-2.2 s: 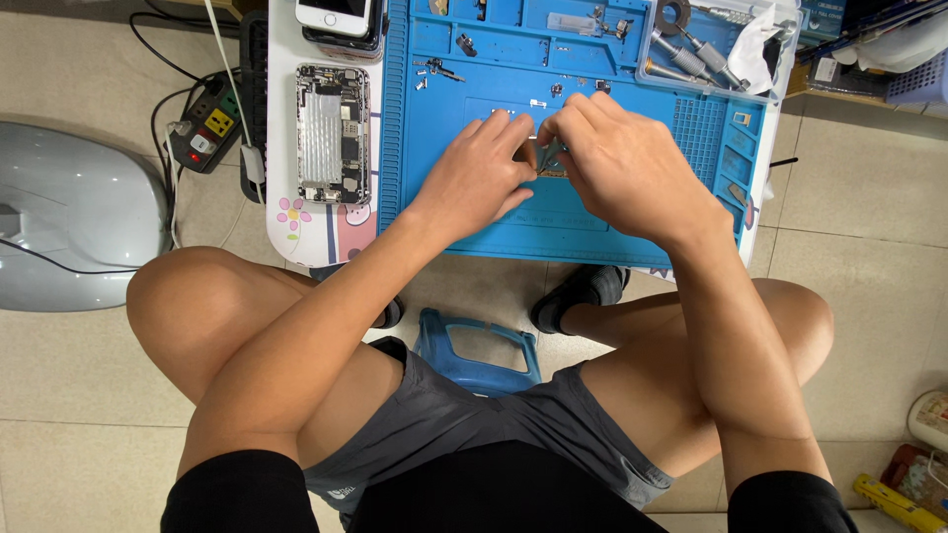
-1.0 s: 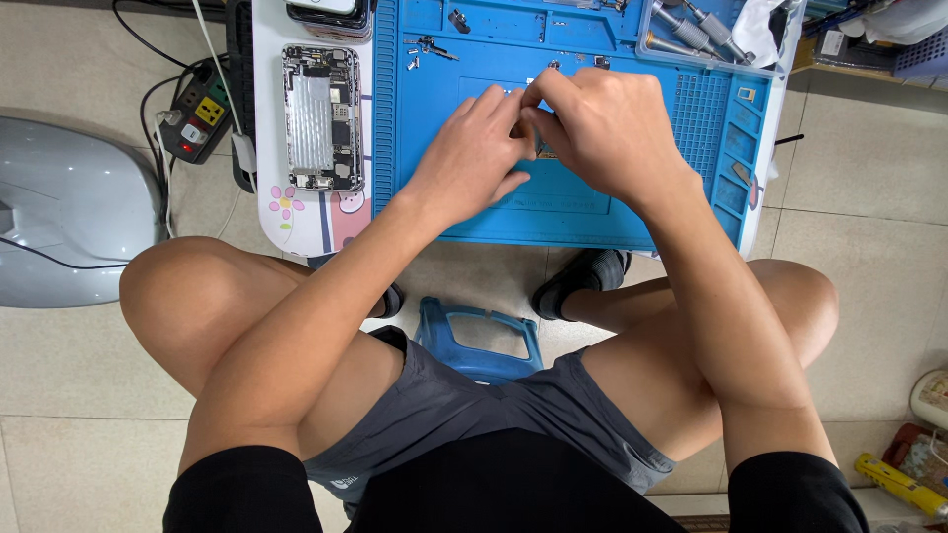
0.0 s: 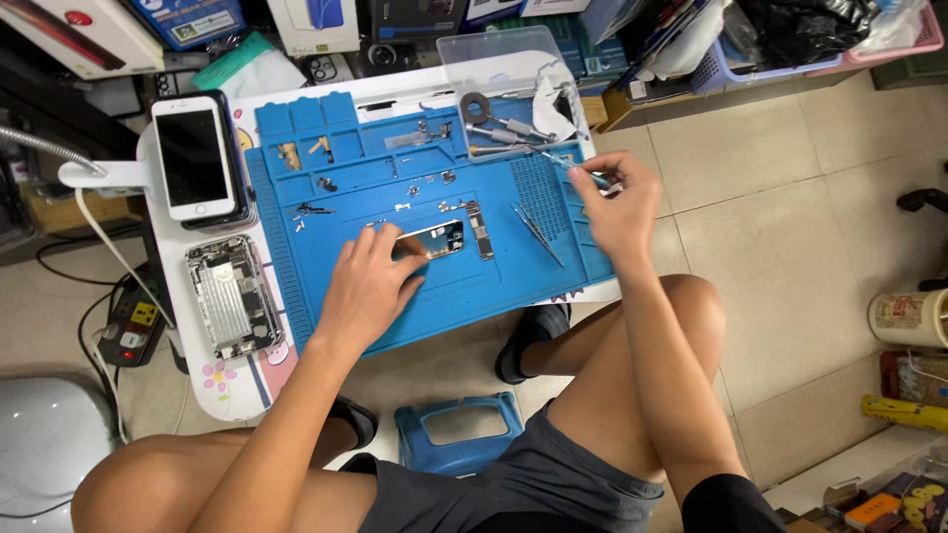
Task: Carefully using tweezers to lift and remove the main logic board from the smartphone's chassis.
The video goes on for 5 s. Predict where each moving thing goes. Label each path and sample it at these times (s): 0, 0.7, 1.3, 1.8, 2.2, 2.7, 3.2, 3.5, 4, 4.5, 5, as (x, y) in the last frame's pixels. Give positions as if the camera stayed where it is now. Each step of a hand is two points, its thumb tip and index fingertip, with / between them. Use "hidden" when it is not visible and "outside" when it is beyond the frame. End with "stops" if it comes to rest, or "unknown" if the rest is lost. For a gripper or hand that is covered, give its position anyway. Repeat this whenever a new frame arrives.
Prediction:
light blue precision screwdriver: (584, 173) (550, 167) (555, 183) stops
silver precision screwdriver: (520, 127) (520, 127) (520, 127) (522, 119) (582, 132) (502, 269) (487, 273) (480, 276) (473, 239) (443, 227) (442, 230)
right hand: (572, 165)/(584, 163) (553, 180)/(558, 174) (539, 129)/(536, 131) (524, 130)/(536, 120) (552, 138)/(559, 125) (489, 272)/(496, 275) (479, 281)/(491, 277) (476, 286)/(486, 281) (460, 250)/(463, 246) (430, 235)/(433, 232) (428, 235)/(431, 233)

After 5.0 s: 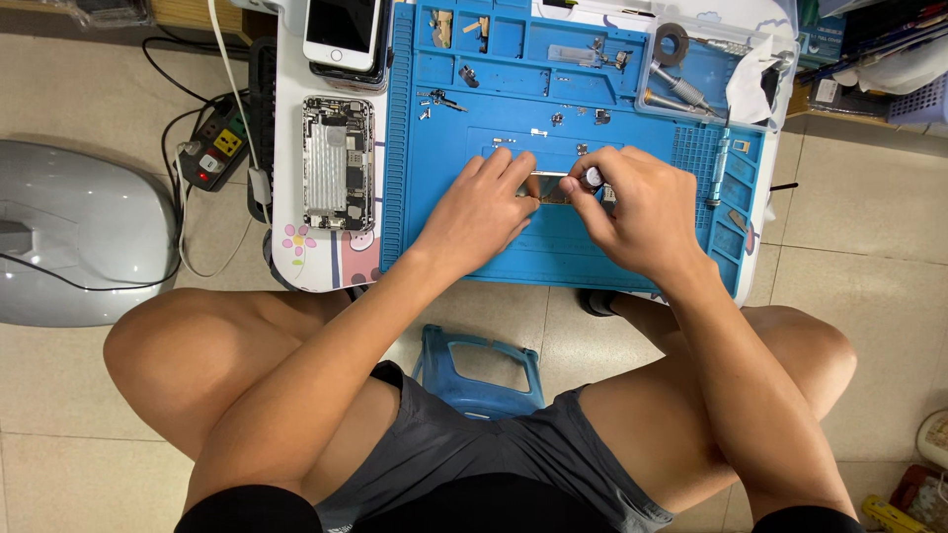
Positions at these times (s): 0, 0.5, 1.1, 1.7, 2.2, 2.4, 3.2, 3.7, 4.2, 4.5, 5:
silver precision screwdriver: (591, 179) (587, 181) (581, 183) (547, 176) (547, 171) (542, 174) (537, 169) (534, 166) (537, 167) hidden hidden
left hand: (523, 213)/(523, 206) (524, 196)/(519, 210) (525, 205)/(518, 211) (521, 208)/(519, 207) (519, 208)/(524, 205) (514, 206)/(514, 212) (517, 212)/(515, 203) (519, 213)/(522, 186) (518, 213)/(520, 197) (516, 213)/(513, 195) (517, 215)/(509, 201)
right hand: (573, 179)/(579, 178) (569, 178)/(576, 179) (570, 183)/(572, 184) (551, 170)/(555, 175) (556, 167)/(554, 163) (559, 175)/(554, 172) (539, 158)/(545, 163) (549, 156)/(540, 152) (538, 157)/(544, 151) (549, 157)/(547, 153) (552, 158)/(555, 160)

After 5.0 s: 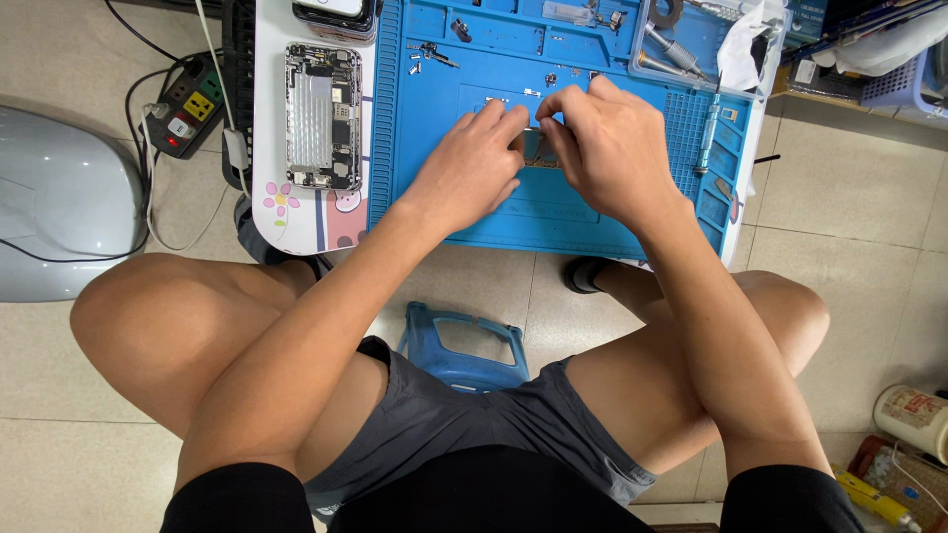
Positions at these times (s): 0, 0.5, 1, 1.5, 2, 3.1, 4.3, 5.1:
light blue precision screwdriver: (708, 133) (708, 133) (708, 133) (708, 133) (708, 133) (708, 133) (708, 133) (742, 86)
silver precision screwdriver: hidden hidden hidden hidden hidden (736, 26) (713, 43) (711, 48)
right hand: (551, 116)/(553, 118) (544, 117)/(544, 118) (557, 121)/(557, 120) (560, 127)/(562, 128) (563, 128)/(564, 126) (747, 47)/(754, 42) (734, 59)/(731, 43) (736, 103)/(727, 102)

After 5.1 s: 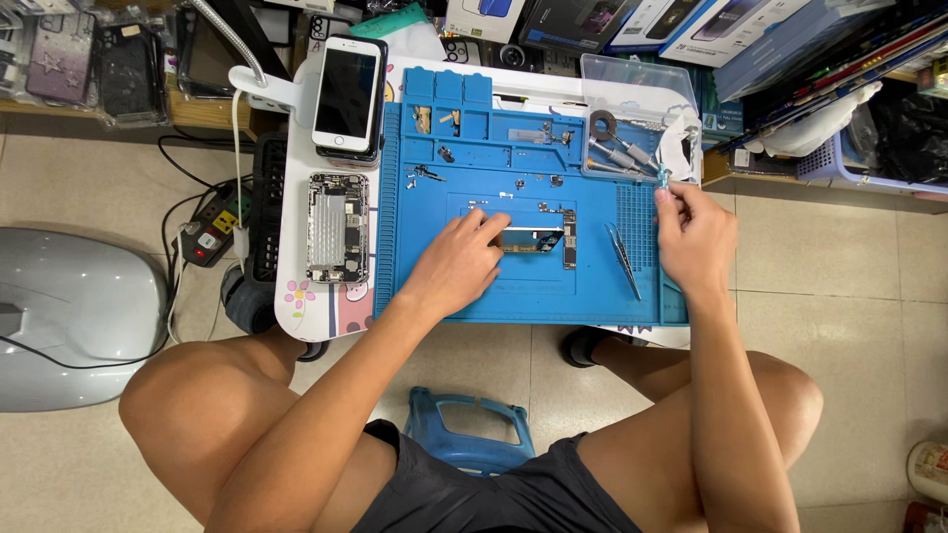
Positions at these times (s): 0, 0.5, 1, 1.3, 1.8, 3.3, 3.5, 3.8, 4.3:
light blue precision screwdriver: (665, 181) (641, 167) (605, 165) (593, 168) (603, 165) (582, 215) (581, 217) (610, 206) (586, 214)
left hand: (499, 264)/(493, 256) (495, 267)/(493, 258) (499, 264)/(492, 258) (498, 263)/(491, 260) (508, 261)/(507, 258) (523, 231)/(528, 227) stops
right hand: (664, 193)/(659, 192) (658, 154)/(634, 154) (584, 158)/(587, 150) (573, 162)/(576, 154) (581, 157)/(578, 153) (576, 204)/(565, 214) (576, 205)/(565, 215) (613, 195)/(598, 203) (588, 201)/(572, 213)

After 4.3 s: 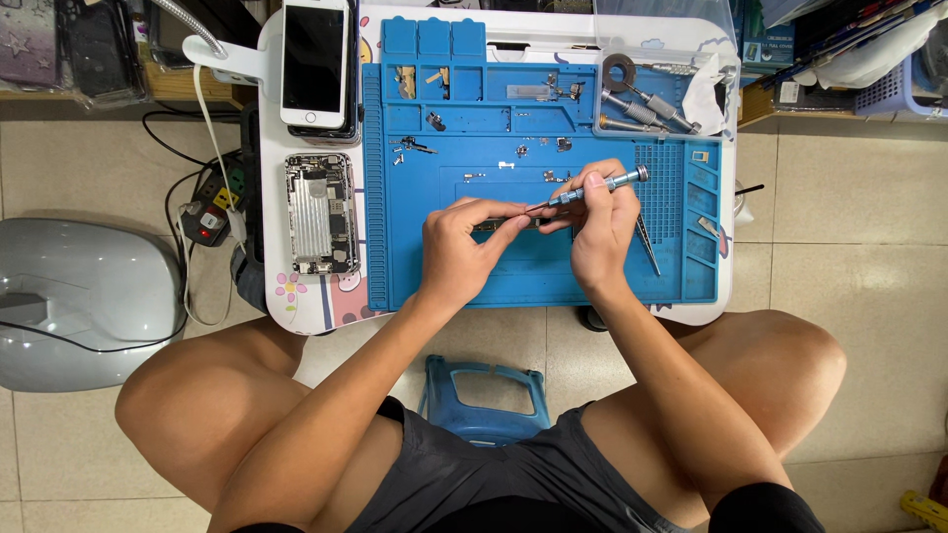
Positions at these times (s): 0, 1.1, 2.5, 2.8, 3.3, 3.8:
light blue precision screwdriver: (595, 187) (589, 194) (581, 192) (557, 203) (536, 198) (533, 197)
left hand: (521, 213)/(529, 206) (525, 218)/(530, 212) (485, 219)/(513, 201) (486, 208)/(513, 197) (485, 208)/(510, 198) (482, 208)/(505, 198)
right hand: (597, 172)/(579, 185) (584, 178)/(570, 194) (549, 185)/(553, 205) (549, 194)/(533, 209) (513, 202)/(522, 206) (513, 201)/(521, 205)

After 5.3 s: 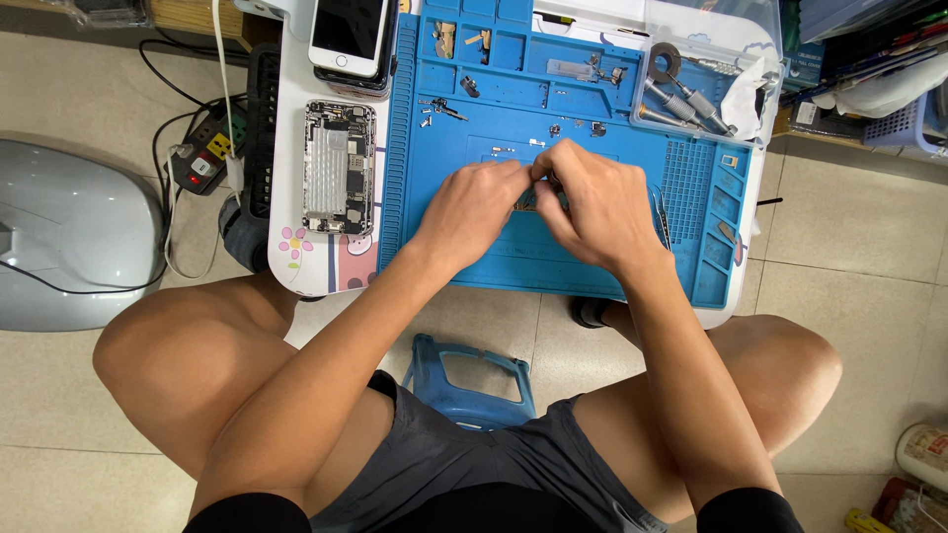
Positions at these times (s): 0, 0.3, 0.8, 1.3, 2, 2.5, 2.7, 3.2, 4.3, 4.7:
light blue precision screwdriver: (547, 178) (542, 174) (538, 172) (537, 172) (528, 169) (536, 172) (536, 173) (536, 177) hidden hidden

